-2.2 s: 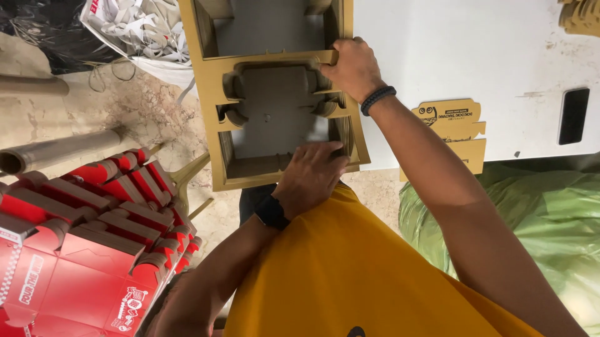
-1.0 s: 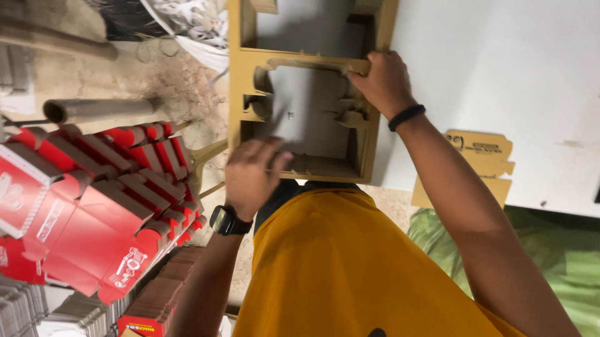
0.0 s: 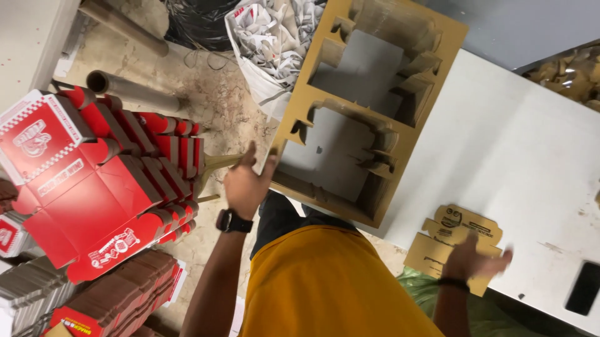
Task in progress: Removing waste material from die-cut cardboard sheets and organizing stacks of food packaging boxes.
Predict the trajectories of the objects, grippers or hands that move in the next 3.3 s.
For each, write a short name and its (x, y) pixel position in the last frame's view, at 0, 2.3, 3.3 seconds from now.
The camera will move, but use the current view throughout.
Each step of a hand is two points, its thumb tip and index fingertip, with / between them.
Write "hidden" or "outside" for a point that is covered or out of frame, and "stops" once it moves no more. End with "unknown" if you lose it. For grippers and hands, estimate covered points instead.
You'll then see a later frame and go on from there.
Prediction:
brown printed flat box blank: (457, 248) outside outside
left hand: (274, 159)/(255, 144) (495, 281)/(486, 262) outside
right hand: (473, 234)/(505, 251) outside outside

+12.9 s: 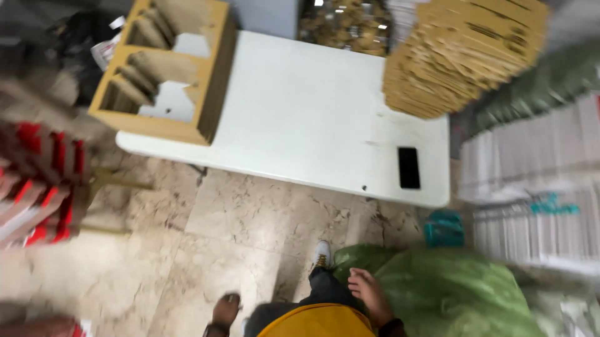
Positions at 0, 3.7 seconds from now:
left hand: (237, 294)/(240, 299) outside
right hand: (353, 272)/(350, 271) outside

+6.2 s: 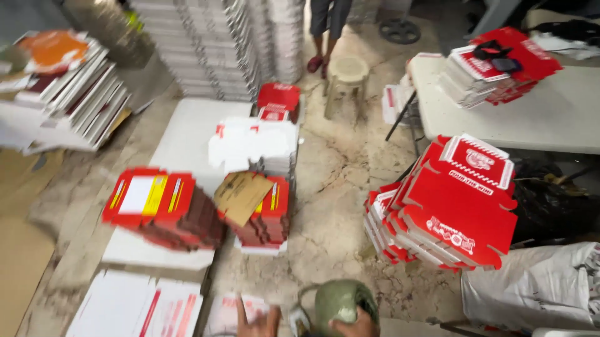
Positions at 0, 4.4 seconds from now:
roll of green plastic twine: (345, 307) outside

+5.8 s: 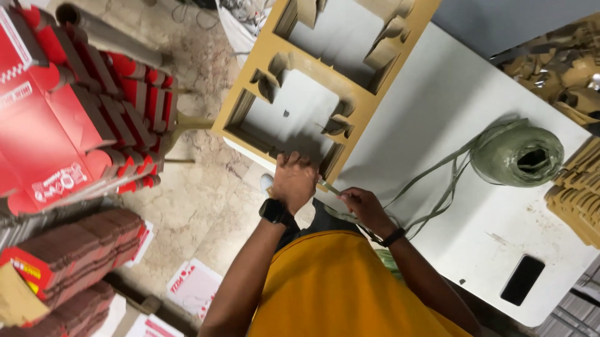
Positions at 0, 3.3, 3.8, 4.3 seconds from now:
left hand: (320, 179)/(313, 173) outside unknown
right hand: (343, 195)/(339, 197) outside outside outside

